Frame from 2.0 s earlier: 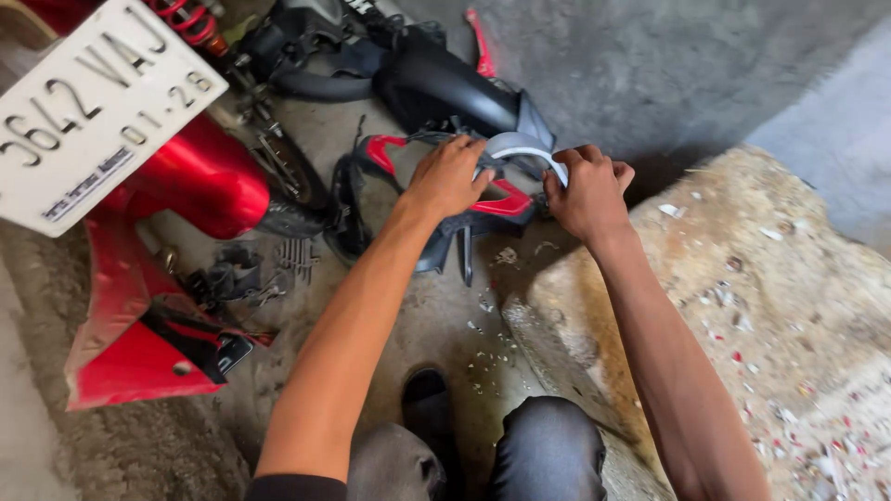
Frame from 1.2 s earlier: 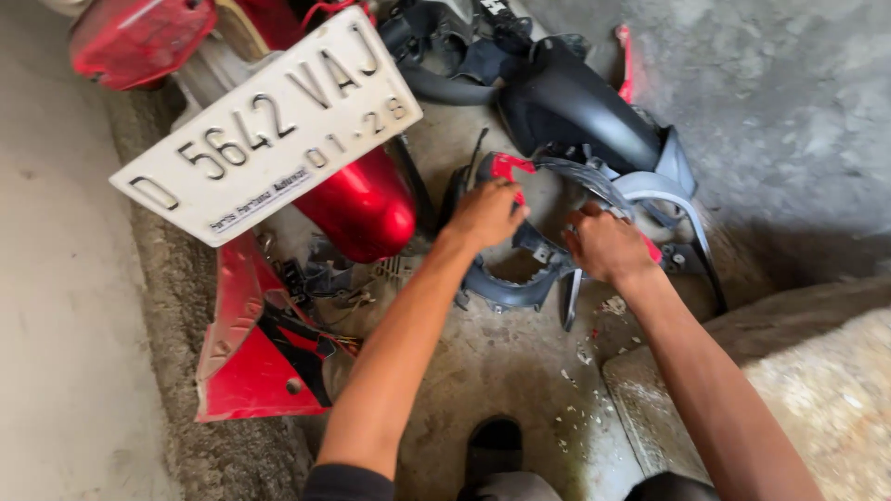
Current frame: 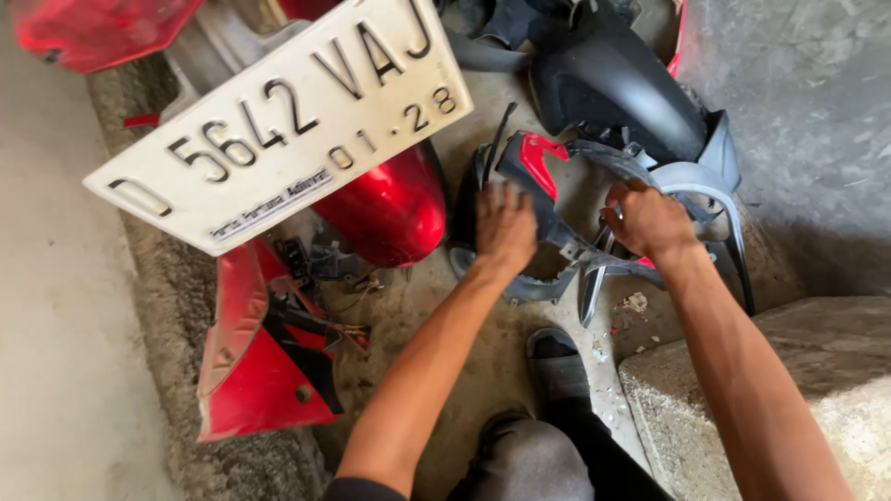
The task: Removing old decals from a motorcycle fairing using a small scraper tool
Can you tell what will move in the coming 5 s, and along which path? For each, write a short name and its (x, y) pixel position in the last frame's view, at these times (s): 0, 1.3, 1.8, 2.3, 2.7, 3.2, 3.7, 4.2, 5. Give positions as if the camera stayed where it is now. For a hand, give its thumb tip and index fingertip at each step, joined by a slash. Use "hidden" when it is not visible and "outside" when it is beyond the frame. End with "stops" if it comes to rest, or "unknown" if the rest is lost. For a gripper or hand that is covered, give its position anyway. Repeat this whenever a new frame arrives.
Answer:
black front cowl with red corners: (585, 202) (627, 175) (631, 180) (609, 167) (599, 162) (605, 176) (620, 221) (628, 226) (628, 226)
black front fender: (620, 95) (620, 95) (620, 95) (572, 77) (563, 70) (579, 74) (599, 104) (640, 117) (617, 145)
left hand: (532, 228)/(525, 198) (574, 236)/(568, 202) (563, 146)/(546, 122) (575, 160)/(567, 114) (541, 161)/(543, 118) (542, 171)/(541, 131) (561, 168)/(550, 149) (574, 119)/(558, 106) (543, 69)/(520, 57)
right hand: (610, 214)/(612, 206) (592, 199)/(586, 196) (636, 94)/(628, 100) (615, 103)/(649, 37) (607, 91)/(642, 23) (625, 86)/(662, 22) (645, 124)/(681, 76) (583, 107)/(579, 92) (537, 35)/(548, 21)

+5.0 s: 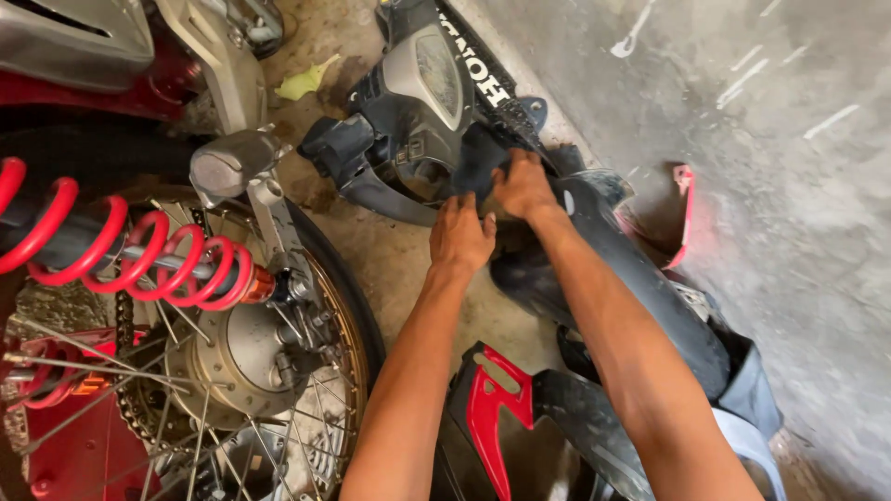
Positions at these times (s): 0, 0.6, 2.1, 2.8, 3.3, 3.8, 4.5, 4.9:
black and red Honda side fairing: (476, 67) (465, 72) (473, 39) (470, 47) (486, 102) (561, 225) outside hidden
left hand: (490, 218)/(471, 198) (492, 219)/(473, 197) (454, 244)/(428, 217) (450, 237)/(424, 211) (469, 222)/(439, 198) (481, 227)/(440, 200) (667, 158)/(529, 73) (769, 217)/(640, 137)
right hand: (495, 172)/(513, 154) (531, 144)/(553, 128) (581, 84)/(583, 65) (629, 121)/(627, 92) (700, 241)/(707, 224) (812, 360)/(841, 340) outside outside

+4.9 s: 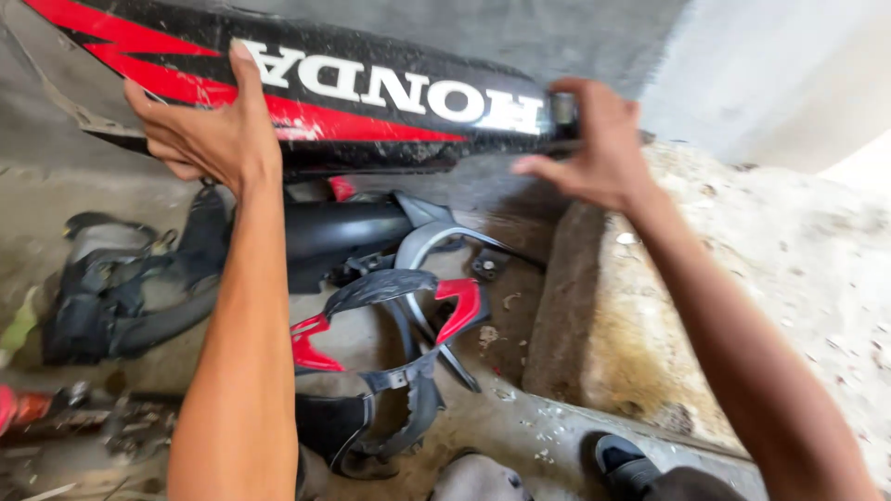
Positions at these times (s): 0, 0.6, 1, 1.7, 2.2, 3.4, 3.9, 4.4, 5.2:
black and red Honda side fairing: (320, 90) (559, 114) outside outside (842, 303) hidden hidden outside outside
yellow utility knife: hidden outside outside outside (881, 404) outside outside outside outside
left hand: (244, 52)/(131, 83) (457, 74)/(379, 55) (840, 231)/(786, 154) (781, 289)/(749, 228) (755, 258)/(716, 227) unknown
right hand: (508, 171)/(551, 89) (638, 213)/(754, 90) outside outside outside outside outside outside outside

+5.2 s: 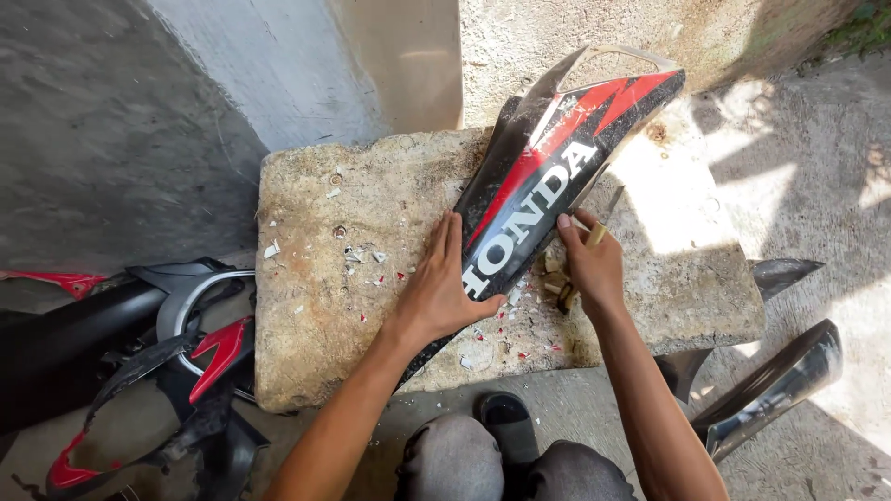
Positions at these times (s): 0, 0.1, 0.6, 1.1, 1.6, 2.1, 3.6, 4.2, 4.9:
black and red Honda side fairing: (540, 188) (539, 184) (518, 195) (512, 208) (517, 219) (511, 218) (504, 210) (509, 204) (510, 204)
yellow utility knife: (597, 234) (601, 230) (569, 240) (530, 284) (489, 322) (485, 322) (461, 347) stops
left hand: (502, 299)/(454, 214) (498, 296)/(454, 213) (453, 342)/(416, 243) (448, 340)/(407, 276) (431, 324)/(409, 284) (442, 324)/(405, 285) (453, 357)/(401, 277) (457, 347)/(403, 273) (456, 344)/(403, 282)
right hand: (562, 216)/(575, 212) (560, 219)/(584, 206) (529, 232)/(562, 206) (517, 280)/(527, 253) (452, 321)/(490, 266) (461, 318)/(480, 278) (469, 348)/(460, 323) (471, 358)/(463, 350) (471, 353)/(466, 348)

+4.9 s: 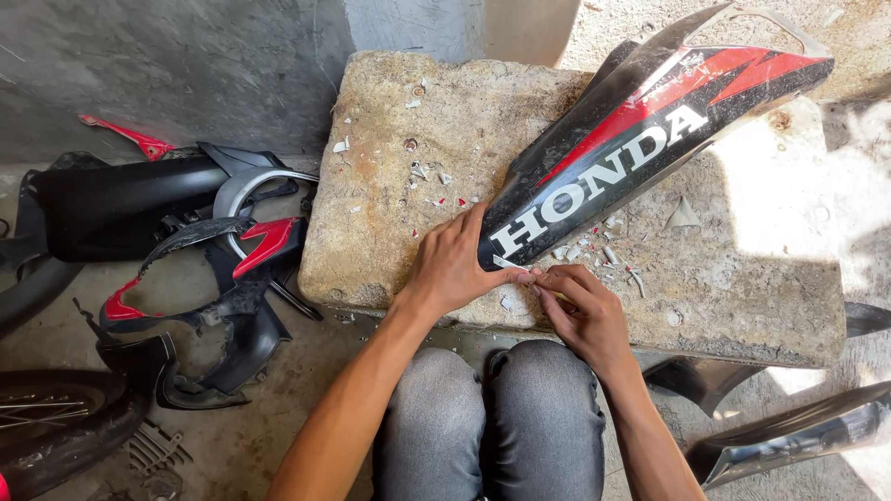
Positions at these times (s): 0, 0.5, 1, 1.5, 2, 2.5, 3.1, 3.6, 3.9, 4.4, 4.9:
yellow utility knife: (540, 280) (536, 284) (538, 281) (535, 285) (546, 290) (543, 288) (532, 283) (529, 291) (523, 296) (514, 298) (511, 298)
left hand: (531, 275)/(486, 207) (535, 280)/(486, 207) (532, 276)/(484, 206) (532, 279)/(484, 206) (532, 272)/(485, 206) (531, 271)/(484, 205) (528, 274)/(485, 205) (518, 263)/(486, 203) (513, 260)/(488, 202) (506, 261)/(487, 197) (506, 264)/(487, 200)
right hand: (539, 291)/(536, 284) (536, 293)/(534, 288) (535, 292)/(532, 287) (534, 294)/(531, 290) (533, 289)/(529, 284) (530, 286)/(527, 281) (530, 289)/(530, 285) (515, 289)/(517, 281) (507, 286)/(507, 277) (498, 291)/(502, 281) (494, 291)/(502, 285)

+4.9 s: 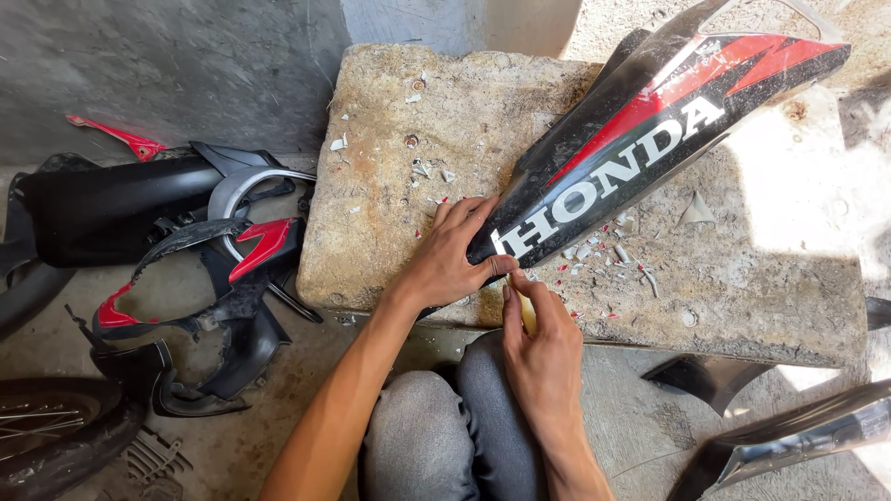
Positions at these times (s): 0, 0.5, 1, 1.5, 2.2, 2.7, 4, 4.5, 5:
yellow utility knife: (523, 302) (532, 305) (532, 306) (532, 307) (537, 304) (536, 302) (540, 301) (543, 297) (540, 291)
left hand: (516, 266)/(495, 198) (520, 274)/(495, 198) (522, 275)/(498, 198) (521, 275)/(500, 201) (526, 274)/(500, 201) (522, 267)/(505, 200) (526, 266)/(504, 205) (531, 268)/(505, 215) (525, 260)/(504, 206)
right hand: (506, 295)/(514, 288) (517, 298)/(521, 284) (515, 301)/(519, 289) (514, 298)/(515, 288) (521, 299)/(524, 288) (518, 295)/(523, 284) (522, 292)/(526, 281) stops

